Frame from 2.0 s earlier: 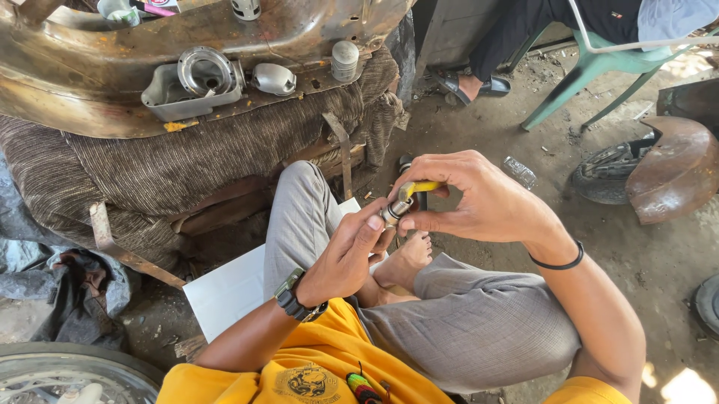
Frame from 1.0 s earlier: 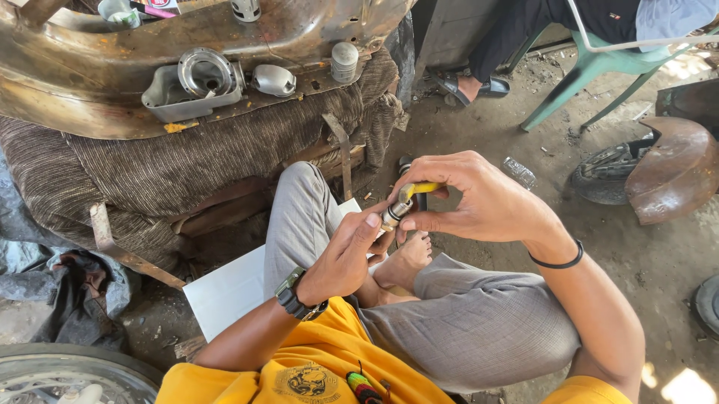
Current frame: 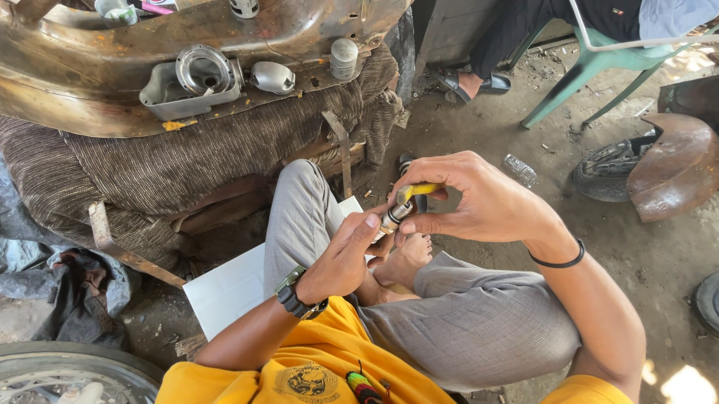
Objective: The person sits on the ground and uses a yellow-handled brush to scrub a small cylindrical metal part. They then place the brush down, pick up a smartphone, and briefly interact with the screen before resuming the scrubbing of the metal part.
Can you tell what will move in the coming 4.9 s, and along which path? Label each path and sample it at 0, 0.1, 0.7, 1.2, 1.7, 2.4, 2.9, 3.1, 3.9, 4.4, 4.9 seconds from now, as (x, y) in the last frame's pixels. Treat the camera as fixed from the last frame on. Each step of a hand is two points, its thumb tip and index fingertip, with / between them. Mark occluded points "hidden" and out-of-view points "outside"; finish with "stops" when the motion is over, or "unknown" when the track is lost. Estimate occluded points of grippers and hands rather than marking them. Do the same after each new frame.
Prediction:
left hand: (377, 213)/(420, 205) (375, 214)/(420, 205) (379, 213)/(422, 209) (383, 222)/(419, 218) (396, 232)/(390, 204) (387, 223)/(395, 211) (385, 220)/(396, 213) (384, 219)/(397, 213) (378, 213)/(398, 221) (377, 199)/(385, 246) (374, 197)/(393, 246)

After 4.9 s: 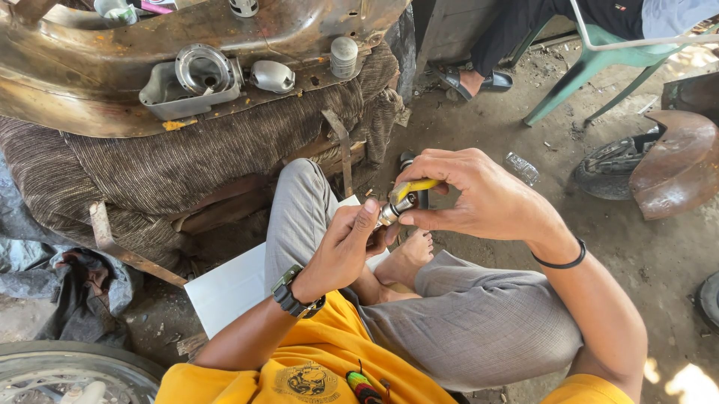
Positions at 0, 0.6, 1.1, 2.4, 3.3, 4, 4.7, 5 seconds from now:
left hand: (374, 196)/(393, 245) (376, 194)/(387, 250) (392, 211)/(394, 189) (379, 205)/(396, 214) (387, 215)/(395, 193) (387, 213)/(394, 195) (385, 208)/(397, 199) (382, 207)/(397, 206)

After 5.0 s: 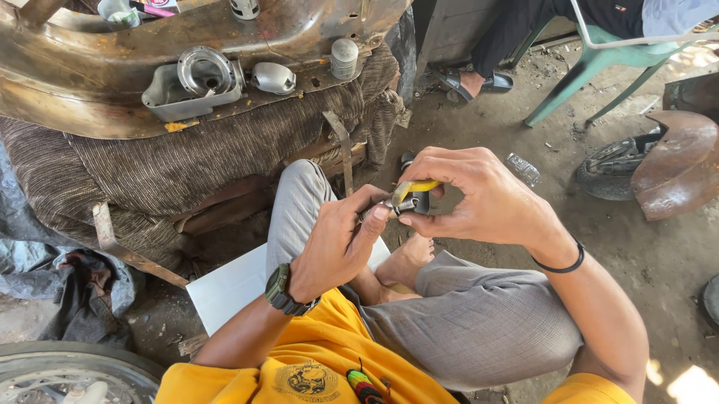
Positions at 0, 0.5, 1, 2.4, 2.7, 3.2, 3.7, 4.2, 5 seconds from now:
left hand: (381, 207)/(396, 207) (381, 206)/(394, 212) (380, 201)/(392, 219) (384, 204)/(389, 198) (381, 201)/(388, 203) (377, 195)/(389, 212) (374, 188)/(375, 228) (384, 214)/(385, 181) (379, 202)/(385, 221)

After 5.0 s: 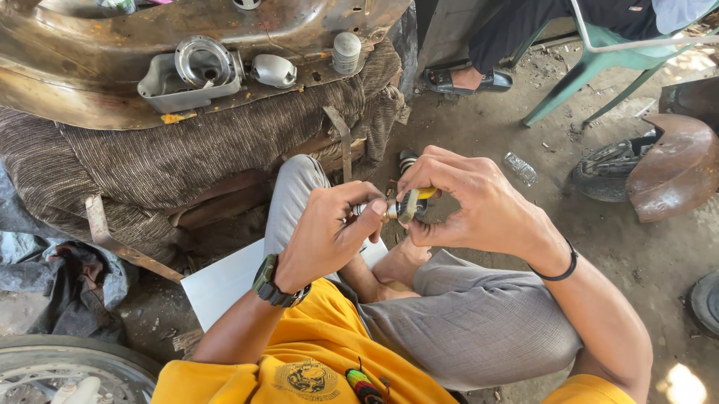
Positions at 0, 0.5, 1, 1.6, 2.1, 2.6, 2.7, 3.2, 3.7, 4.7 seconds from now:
left hand: (384, 200)/(389, 220) (400, 220)/(399, 173) (392, 215)/(391, 192) (390, 202)/(383, 235) (398, 222)/(396, 186) (389, 213)/(393, 195) (389, 210)/(391, 206) (405, 235)/(398, 179) (397, 218)/(400, 192) (388, 207)/(386, 233)
right hand: (402, 219)/(421, 203) (405, 210)/(426, 193) (407, 214)/(426, 200) (404, 222)/(408, 207) (405, 217)/(415, 200) (401, 218)/(413, 203) (398, 221)/(411, 206) (407, 217)/(415, 196) (406, 216)/(412, 201) (400, 221)/(404, 208)

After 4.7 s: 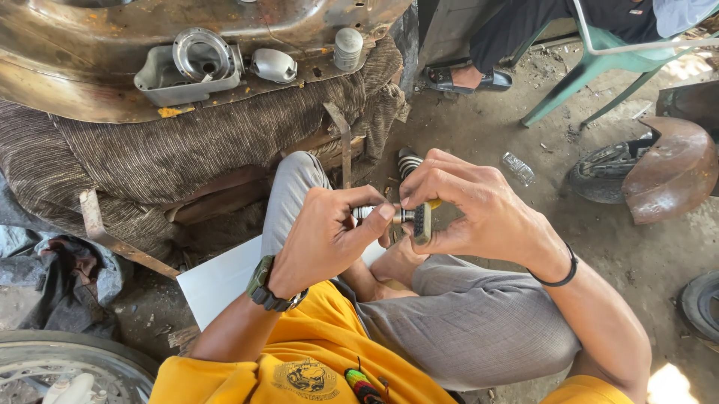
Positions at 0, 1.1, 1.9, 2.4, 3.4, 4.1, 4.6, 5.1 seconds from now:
yellow-handled brush: (434, 203) (438, 196) (435, 202) (438, 193) (445, 179) (440, 191) stops
left hand: (392, 208)/(388, 233) (399, 217)/(397, 191) (390, 205)/(385, 233) (402, 218)/(407, 188) (395, 210)/(394, 187) stops
right hand: (403, 222)/(407, 208) (410, 217)/(415, 202) (405, 221)/(409, 208) (407, 216)/(415, 199) (411, 208)/(405, 180) (397, 214)/(399, 191) stops

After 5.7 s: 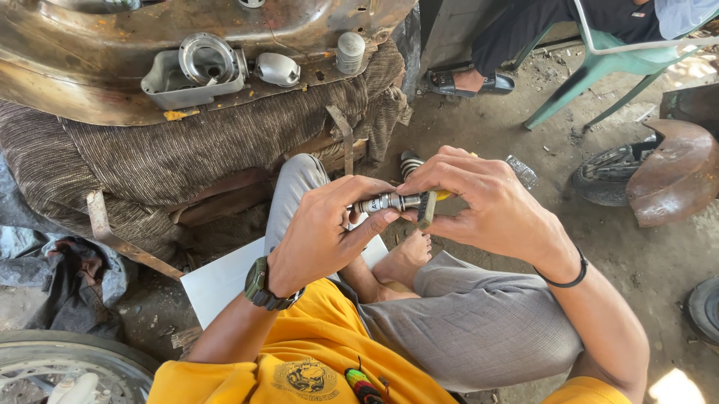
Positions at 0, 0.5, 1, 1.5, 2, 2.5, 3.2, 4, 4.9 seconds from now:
left hand: (393, 212)/(397, 190) (395, 209)/(395, 184) (396, 211)/(395, 185) (395, 211)/(393, 185) (395, 210)/(396, 185) (395, 211)/(395, 187) (393, 212)/(394, 194) (390, 214)/(391, 198) (389, 206)/(392, 207)
right hand: (404, 212)/(412, 198) (397, 211)/(408, 195) (400, 212)/(400, 187) (402, 211)/(403, 189) (401, 215)/(408, 194) (400, 215)/(410, 200) (398, 214)/(410, 200) (397, 221)/(409, 204) (395, 220)/(402, 206)

